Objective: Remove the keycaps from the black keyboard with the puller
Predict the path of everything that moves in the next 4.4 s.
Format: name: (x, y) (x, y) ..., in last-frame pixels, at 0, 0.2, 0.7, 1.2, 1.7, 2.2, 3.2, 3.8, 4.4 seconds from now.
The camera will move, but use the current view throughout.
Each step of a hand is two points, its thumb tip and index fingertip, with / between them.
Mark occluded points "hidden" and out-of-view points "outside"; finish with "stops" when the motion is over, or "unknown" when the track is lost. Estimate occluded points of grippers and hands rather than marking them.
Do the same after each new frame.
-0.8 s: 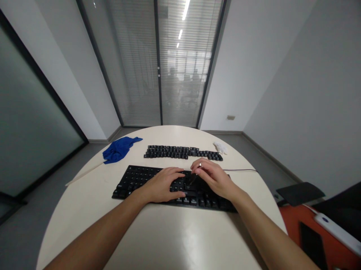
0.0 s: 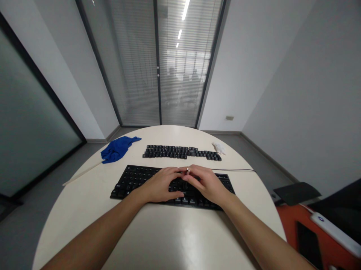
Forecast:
wire keycap puller: (187, 175) (186, 175) (185, 174) (185, 175) (187, 175) (192, 171) (208, 176) (207, 180) (203, 179)
right hand: (184, 177)/(183, 180) (183, 177)/(185, 181) (183, 177)/(184, 182) (184, 177)/(185, 183) (188, 176)/(186, 180) (191, 173)/(191, 172) (206, 180)/(202, 180) (204, 184)/(197, 182) (198, 184)/(192, 183)

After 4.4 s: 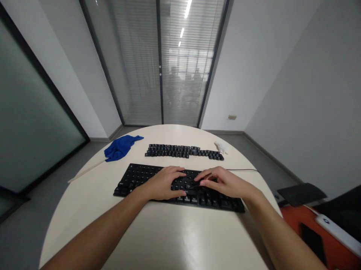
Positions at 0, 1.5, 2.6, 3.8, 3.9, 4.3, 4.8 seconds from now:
wire keycap puller: (205, 178) (199, 174) (203, 172) (215, 162) stops
long black keycap: (192, 191) (192, 191) (192, 182) (191, 161) (193, 158) (196, 158) (195, 156)
right hand: (200, 183)/(195, 182) (196, 181)/(194, 183) (196, 172)/(199, 178) (205, 160)/(212, 169) stops

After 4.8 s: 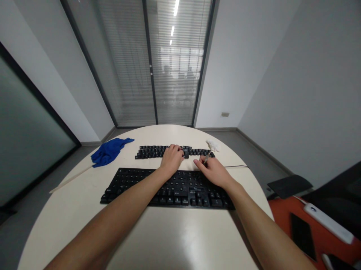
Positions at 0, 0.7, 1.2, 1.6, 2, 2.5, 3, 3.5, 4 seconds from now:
black keyboard: (169, 188) (169, 188) (169, 188) (169, 188) (168, 188) (169, 188) (214, 193) (216, 194) (212, 195)
wire keycap puller: (205, 161) (205, 160) (191, 165) (179, 179) (182, 172) (191, 167) (205, 157) (175, 178) (168, 186)
left hand: (183, 158)/(183, 155) (183, 157)/(183, 154) (161, 166)/(162, 164) (134, 164)/(133, 165) (134, 168)/(135, 169) (127, 168)/(126, 170) (151, 191)/(159, 176) (154, 207)/(163, 181) (161, 186)/(166, 179)
right hand: (194, 160)/(202, 168) (195, 160)/(202, 168) (191, 159)/(187, 167) (172, 180)/(168, 179) (178, 173)/(174, 174) (186, 167)/(184, 177) (200, 156)/(199, 164) (168, 179)/(168, 181) (158, 193)/(157, 194)

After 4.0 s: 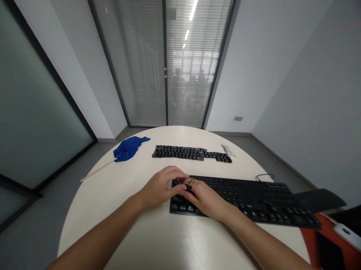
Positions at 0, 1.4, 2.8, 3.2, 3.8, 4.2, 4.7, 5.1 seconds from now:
wire keycap puller: (189, 187) (179, 172) (174, 178) (173, 177) (176, 177) (179, 179) (180, 178) (182, 179)
left hand: (185, 185)/(189, 179) (181, 177)/(184, 172) (176, 185)/(175, 178) (177, 185)/(175, 179) (180, 186)/(178, 181) (182, 189)/(178, 184) (180, 188)/(182, 177) (170, 186)/(174, 181)
right hand: (180, 192)/(179, 193) (186, 185)/(179, 179) (186, 186)/(178, 185) (181, 185)/(177, 184) (184, 186)/(179, 187) (184, 186)/(179, 187) (178, 191)/(178, 184) (177, 188)/(179, 185)

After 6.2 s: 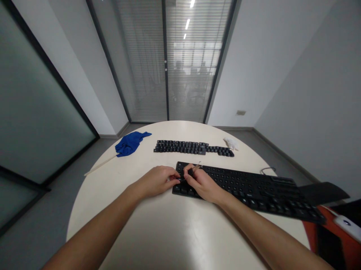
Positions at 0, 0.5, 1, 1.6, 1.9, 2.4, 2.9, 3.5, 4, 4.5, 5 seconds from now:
wire keycap puller: (191, 171) (194, 168) (200, 165) (202, 163) (202, 163) (208, 159) (207, 163) (206, 165) (201, 170) (196, 177) (201, 170)
small black keycap: (180, 180) (182, 167) (186, 166) (184, 167) (183, 166) (175, 157) (156, 155) stops
small black keycap: (184, 189) (184, 189) (184, 189) (184, 189) (184, 189) (184, 189) (184, 189) (184, 189) (184, 189) (186, 186) (189, 182)
left hand: (179, 181)/(180, 180) (179, 170)/(180, 168) (183, 173)/(185, 167) (183, 170)/(185, 166) (184, 170)/(182, 166) (171, 160)/(172, 157) (152, 157)/(153, 155) (152, 154)/(153, 152) (166, 158)/(168, 154) (185, 190)/(192, 175) (189, 187)/(192, 181)
right hand: (185, 173)/(186, 178) (189, 168)/(185, 165) (192, 165)/(187, 165) (194, 163)/(190, 163) (194, 162)/(192, 162) (202, 157)/(200, 158) (203, 157)/(198, 163) (200, 162)/(195, 165) (195, 170)/(195, 174) (190, 181)/(188, 181) (195, 171)/(194, 173)

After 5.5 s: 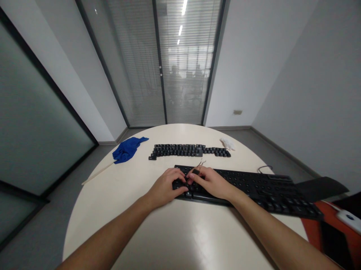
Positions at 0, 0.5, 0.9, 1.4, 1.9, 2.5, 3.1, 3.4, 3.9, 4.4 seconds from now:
wire keycap puller: (195, 172) (196, 168) (197, 167) (199, 165) (198, 166) (197, 169) (199, 168) (199, 169) (198, 173) (195, 178)
small black keycap: (187, 182) (188, 178) (188, 177) (162, 159) (159, 157) (155, 157) stops
left hand: (186, 188)/(185, 183) (187, 186)/(188, 180) (187, 185)/(187, 181) (162, 162)/(162, 159) (162, 158)/(164, 155) (158, 159)/(160, 157) (159, 160)/(160, 156) (157, 159)/(159, 156) (187, 190)/(190, 168) (189, 197)/(193, 172)
right hand: (189, 175)/(186, 180) (190, 170)/(187, 172) (191, 168)/(187, 168) (194, 166)/(190, 165) (193, 167)/(190, 168) (192, 168)/(189, 169) (194, 167)/(191, 170) (194, 169)/(192, 172) (193, 174)/(192, 180) (189, 182)/(189, 186)

